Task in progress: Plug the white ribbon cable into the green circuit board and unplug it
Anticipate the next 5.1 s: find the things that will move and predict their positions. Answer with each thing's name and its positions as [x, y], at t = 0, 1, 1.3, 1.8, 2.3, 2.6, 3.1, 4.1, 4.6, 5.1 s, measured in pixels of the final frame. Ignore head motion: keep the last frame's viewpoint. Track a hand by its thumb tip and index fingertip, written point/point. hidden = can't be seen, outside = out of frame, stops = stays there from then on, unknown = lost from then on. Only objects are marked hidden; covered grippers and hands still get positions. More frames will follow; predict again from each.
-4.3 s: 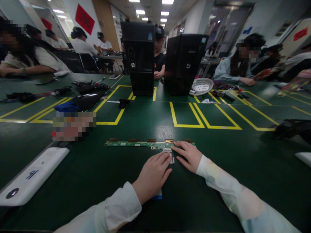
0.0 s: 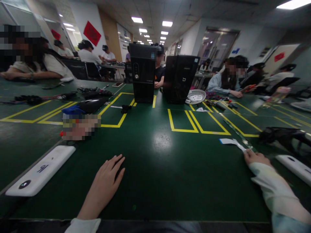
white ribbon cable: [232, 142] [227, 143] [205, 138] [151, 155] [129, 185] stops
long green circuit board: [241, 138] [243, 140] [243, 140] [243, 140] [243, 140] [243, 140] [243, 140] [241, 145] [233, 160] [221, 159]
right hand: [244, 150]/[244, 151] [237, 148]/[237, 147] [215, 144]/[214, 141] [166, 155]/[162, 149] [146, 183]/[141, 169] [149, 183]/[142, 168] [202, 139]/[201, 135] [237, 150]/[242, 149] [246, 178]/[239, 167] unknown

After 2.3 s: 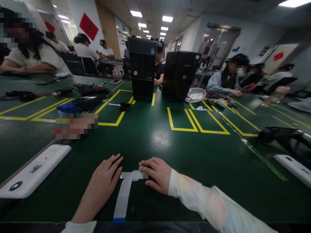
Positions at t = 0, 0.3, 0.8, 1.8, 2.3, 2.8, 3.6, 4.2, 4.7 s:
long green circuit board: [242, 140] [242, 140] [242, 140] [241, 145] [232, 159] [220, 158] [204, 156] [169, 149] [164, 147]
right hand: [145, 184]/[140, 169] [148, 184]/[141, 168] [202, 138]/[200, 134] [236, 149]/[240, 149] [245, 177]/[238, 167] unknown

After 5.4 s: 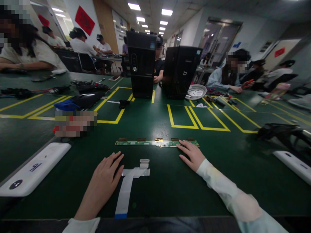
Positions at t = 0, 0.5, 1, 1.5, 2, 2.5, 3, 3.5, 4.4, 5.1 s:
white ribbon cable: [128, 182] [128, 182] [128, 182] [131, 180] [149, 170] stops
long green circuit board: [156, 144] [144, 142] stops
left hand: [123, 168]/[122, 155] [123, 167]/[123, 155] [122, 167]/[123, 155] [143, 182]/[149, 164] [167, 171]/[167, 157] [163, 167]/[165, 156] [163, 168]/[165, 155] [164, 167]/[166, 155] [163, 165]/[165, 155] [160, 156]/[164, 151]
right hand: [181, 155]/[177, 146] [166, 155]/[163, 146] [171, 146]/[165, 144] [171, 149]/[166, 145] [171, 151]/[165, 145] stops

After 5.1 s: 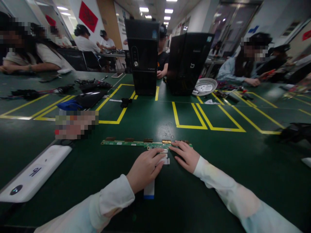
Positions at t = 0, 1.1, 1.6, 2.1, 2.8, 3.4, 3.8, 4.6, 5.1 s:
white ribbon cable: [151, 175] [151, 170] [152, 169] [167, 173] [235, 175] [234, 153] [239, 140] [240, 137] [237, 136]
long green circuit board: [146, 144] [147, 144] [147, 145] [160, 149] [244, 163] [249, 150] [257, 142] [261, 136] [263, 138]
left hand: [163, 162]/[167, 156] [113, 176]/[117, 162] [118, 170]/[119, 157] stops
right hand: [176, 156]/[169, 148] [175, 156]/[169, 147] [168, 164]/[161, 154] [183, 172]/[175, 161] [257, 189]/[246, 174] [254, 166]/[248, 157] [251, 149]/[251, 148] [252, 142]/[254, 143] [247, 143]/[248, 143]

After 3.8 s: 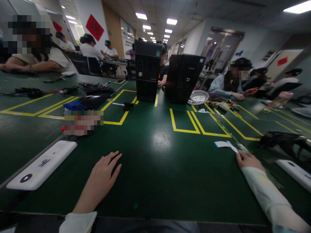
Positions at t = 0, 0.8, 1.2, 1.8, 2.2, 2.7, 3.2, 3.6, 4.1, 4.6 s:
white ribbon cable: [227, 144] [228, 142] [225, 141] [171, 143] [124, 176] [122, 179] stops
long green circuit board: [239, 144] [241, 138] [242, 139] [242, 139] [242, 139] [242, 139] [241, 139] [241, 140] [231, 154] [216, 155]
right hand: [237, 152]/[237, 152] [237, 146]/[239, 147] [233, 147]/[234, 147] [182, 147]/[180, 141] [141, 171]/[136, 163] [159, 158]/[156, 145] [237, 141]/[246, 140] [236, 143]/[240, 144] [238, 166]/[235, 161] [230, 171]/[224, 163]

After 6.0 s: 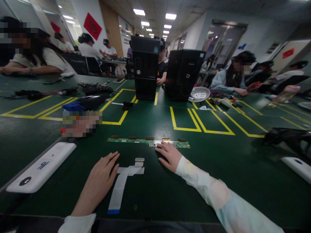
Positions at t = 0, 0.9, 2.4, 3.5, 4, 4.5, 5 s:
white ribbon cable: [122, 180] [130, 177] [154, 167] stops
left hand: [118, 166]/[119, 154] [146, 178]/[154, 166] [168, 165]/[169, 154] [167, 163]/[168, 153] [168, 163]/[168, 153] [168, 162]/[168, 152] [158, 153]/[159, 145]
right hand: [160, 159]/[155, 150] [173, 152]/[167, 146] stops

